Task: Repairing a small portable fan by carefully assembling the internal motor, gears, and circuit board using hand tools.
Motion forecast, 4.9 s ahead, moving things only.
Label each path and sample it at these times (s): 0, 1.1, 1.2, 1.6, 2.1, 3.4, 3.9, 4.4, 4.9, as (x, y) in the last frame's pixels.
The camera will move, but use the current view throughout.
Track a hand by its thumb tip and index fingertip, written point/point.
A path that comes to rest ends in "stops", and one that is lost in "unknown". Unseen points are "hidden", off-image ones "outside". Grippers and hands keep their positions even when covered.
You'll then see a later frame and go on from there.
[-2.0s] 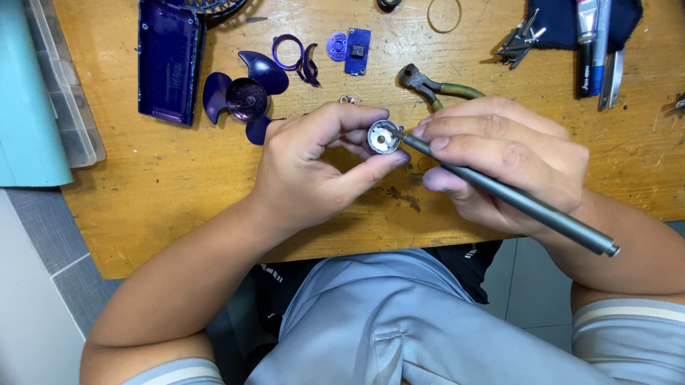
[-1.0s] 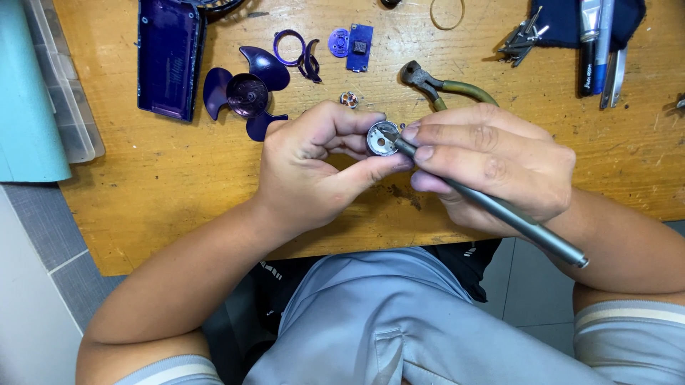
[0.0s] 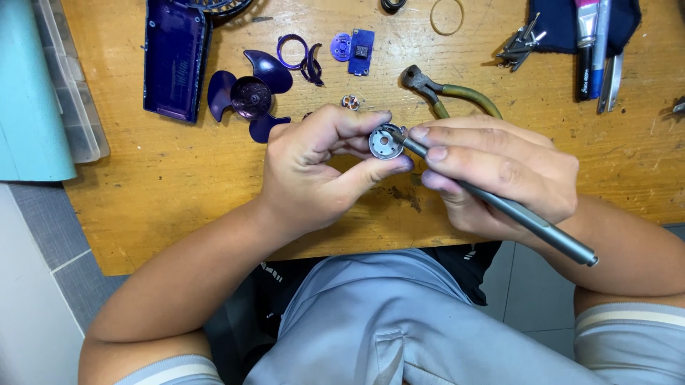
gray precision screwdriver: (492, 198) (445, 210) (446, 212) (459, 207) (506, 184) (546, 139) (552, 131) (533, 175) (553, 112)
purple cylindrical motor housing: (386, 142) (388, 125) (387, 127) (388, 127) (389, 132) (396, 149) (398, 151) (400, 145) (402, 155)
left hand: (402, 166)/(381, 125) (391, 149)/(375, 114) (391, 150)/(374, 115) (393, 148)/(376, 115) (399, 153)/(381, 113) (397, 165)/(396, 127) (397, 166)/(399, 132) (396, 162)/(399, 126) (397, 170)/(405, 135)
right hand: (426, 175)/(429, 157) (397, 177)/(404, 161) (399, 178)/(403, 162) (407, 176)/(410, 159) (442, 167)/(437, 143) (451, 139)/(446, 130) (459, 136)/(453, 130) (444, 148)/(442, 134) (455, 126)/(448, 124)

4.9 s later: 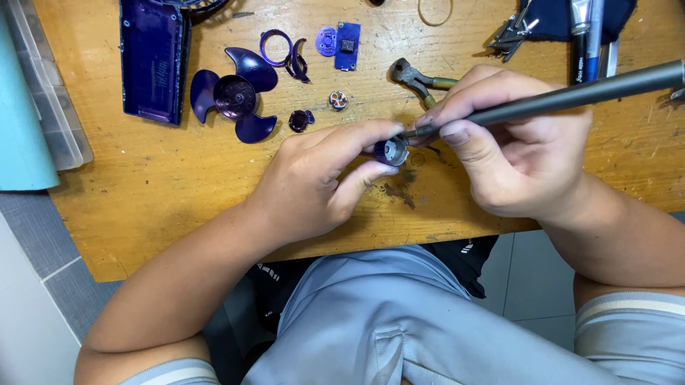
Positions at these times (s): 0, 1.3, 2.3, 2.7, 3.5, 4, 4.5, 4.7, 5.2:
gray precision screwdriver: (546, 103) (555, 101) (519, 123) (532, 110) (528, 132) (519, 124) (527, 120) (530, 113) (514, 153)
purple cylindrical motor housing: (392, 151) (394, 155) (389, 145) (391, 151) (390, 143) (383, 135) stops
left hand: (388, 166)/(394, 130) (390, 170)/(402, 137) (387, 159)/(400, 121) (386, 164)/(405, 128) (387, 164)/(400, 123) (394, 153)/(399, 116) stops
right hand: (445, 120)/(438, 118) (451, 127)/(445, 124) (428, 128)/(420, 128) (433, 124)/(424, 127) (434, 137)/(427, 126) (430, 129)/(424, 120) (438, 126)/(430, 118) (443, 125)/(435, 116) (422, 147)/(419, 133)

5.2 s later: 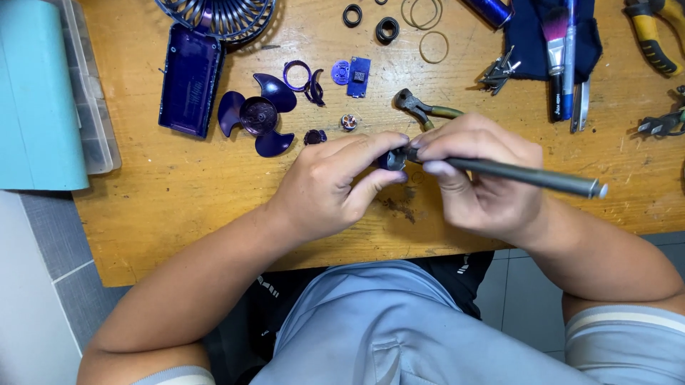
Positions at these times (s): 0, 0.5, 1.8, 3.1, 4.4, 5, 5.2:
gray precision screwdriver: (503, 171) (525, 138) (528, 144) (522, 165) (526, 187) (507, 202) (523, 184)
purple cylindrical motor housing: (393, 159) (394, 163) (393, 167) stops
left hand: (400, 174)/(403, 142) (401, 178)/(407, 147) (399, 182)/(402, 148) (403, 183)/(399, 149) (401, 192)/(403, 155) (403, 188)/(400, 148) (403, 187)/(404, 151)
right hand: (426, 165)/(423, 154) (448, 150)/(441, 142) (449, 154)/(440, 149) (438, 157)/(434, 154) (452, 177)/(439, 170) (436, 184)/(429, 168) (445, 170)/(437, 162)

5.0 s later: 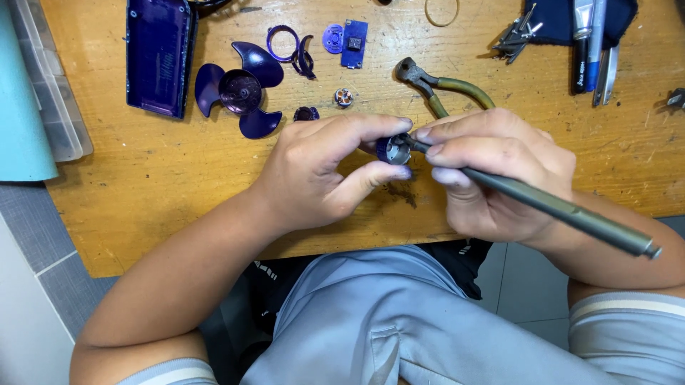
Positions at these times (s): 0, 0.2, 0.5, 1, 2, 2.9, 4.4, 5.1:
gray precision screwdriver: (527, 194) (548, 173) (556, 181) (547, 186) (540, 198) (473, 165) (467, 158) (468, 142)
dark gray magnet ring: hidden hidden hidden hidden hidden (399, 157) (410, 157) (418, 142)
left hand: (405, 174)/(403, 128) (406, 173)/(408, 132) (404, 175)/(410, 143) (406, 178)/(399, 123) (409, 179)/(395, 126) (410, 184)/(399, 133) (410, 188)/(408, 136) (408, 166)/(408, 136)
right hand: (445, 172)/(436, 152) (455, 155)/(445, 145) (464, 182)/(451, 163) (466, 173)/(454, 149) (455, 175)/(445, 152) (422, 181)/(429, 165) (414, 152)/(443, 158) (420, 142)/(446, 124)

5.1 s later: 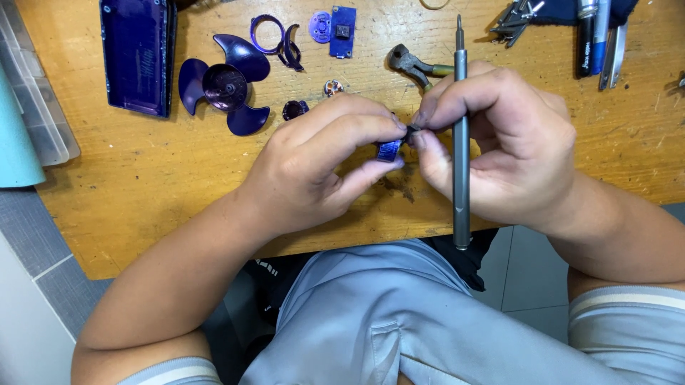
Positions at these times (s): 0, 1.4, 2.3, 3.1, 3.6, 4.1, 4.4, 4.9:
gray precision screwdriver: (461, 134) (475, 118) (465, 128) (464, 139) (461, 139) (468, 143) (459, 153) (459, 146)
dark gray magnet ring: (409, 135) (420, 117) (393, 112) (390, 128) (390, 131) (395, 135) (393, 146) (379, 127)
left hand: (399, 160)/(397, 129) (384, 150)/(384, 116) (374, 133)/(379, 111) (383, 140)/(382, 123) (381, 140)/(383, 122) (372, 145)/(380, 106) (375, 154)/(403, 127) (380, 142)/(383, 106)
right hand: (411, 135)/(437, 115) (421, 104)/(458, 107) (410, 133)/(447, 105) (407, 141)/(441, 130) (400, 143)/(438, 135) (406, 147)/(443, 142) (405, 157)/(433, 155) (403, 146)/(433, 143)

